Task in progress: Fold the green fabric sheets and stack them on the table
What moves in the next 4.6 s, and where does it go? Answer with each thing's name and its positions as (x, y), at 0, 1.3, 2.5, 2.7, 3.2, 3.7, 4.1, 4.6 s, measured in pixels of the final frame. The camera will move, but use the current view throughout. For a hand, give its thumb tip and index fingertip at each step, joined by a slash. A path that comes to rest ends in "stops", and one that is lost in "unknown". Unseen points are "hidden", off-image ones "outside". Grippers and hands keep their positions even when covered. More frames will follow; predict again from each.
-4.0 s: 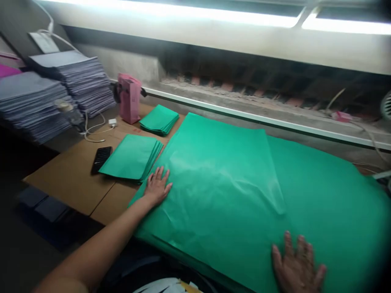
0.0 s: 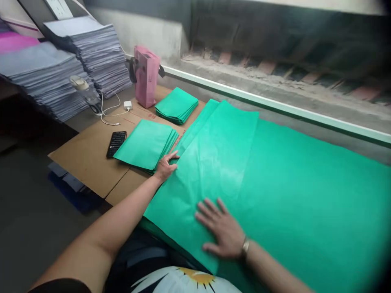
green fabric sheet: (208, 179) (236, 177) (224, 175) (226, 175) (230, 174) (225, 172) (225, 177) (225, 171)
left hand: (175, 164)/(178, 151) (193, 183)/(188, 187) (192, 172)/(190, 153) (203, 179)/(205, 163) (199, 184)/(202, 168) (191, 206)/(198, 188) (183, 194)/(197, 184) (193, 169)/(202, 167)
right hand: (203, 245)/(195, 213) (288, 185)/(269, 196) (256, 205)/(253, 213) (256, 203)/(252, 213) (179, 211)/(186, 191) (246, 211)/(253, 198) (250, 143)/(255, 140) (257, 180)/(261, 175)

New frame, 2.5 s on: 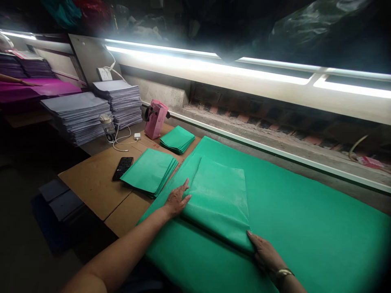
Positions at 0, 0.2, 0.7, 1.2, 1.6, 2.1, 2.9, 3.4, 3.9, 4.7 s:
green fabric sheet: (218, 199) (219, 200) (222, 199) (218, 198) (219, 203) (218, 198) (220, 200) (218, 200) (220, 251) (220, 217)
left hand: (190, 196)/(189, 179) (199, 202)/(201, 188) (196, 208)/(198, 193) (189, 230)/(195, 212) (182, 218)/(195, 208) (190, 195)/(198, 193) (189, 195)/(198, 192) (189, 194)/(198, 192) (181, 238)/(194, 234) (199, 208)/(187, 212)
right hand: (247, 230)/(246, 241) (247, 228)/(246, 241) (178, 236)/(184, 215) (240, 240)/(246, 226) (238, 174)/(242, 172) (246, 207)/(250, 203) (247, 250)/(258, 264) (243, 265)/(251, 246) (256, 273)/(245, 254) (254, 234)/(250, 240)

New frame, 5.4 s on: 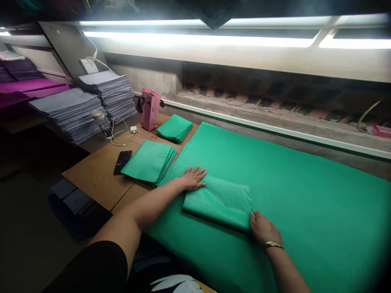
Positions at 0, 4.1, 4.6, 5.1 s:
green fabric sheet: (219, 201) (223, 209) stops
stack of large green sheets: (272, 199) (272, 199) (298, 263) (304, 264)
right hand: (253, 214)/(253, 221) outside outside outside

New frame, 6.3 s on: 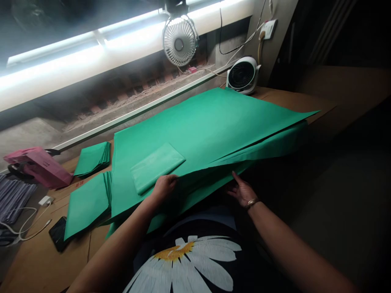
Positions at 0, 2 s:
stack of large green sheets: (199, 142) (183, 145)
left hand: (177, 180)/(180, 181) (146, 196)/(146, 183)
right hand: (233, 171)/(232, 172) (196, 163)/(199, 156)

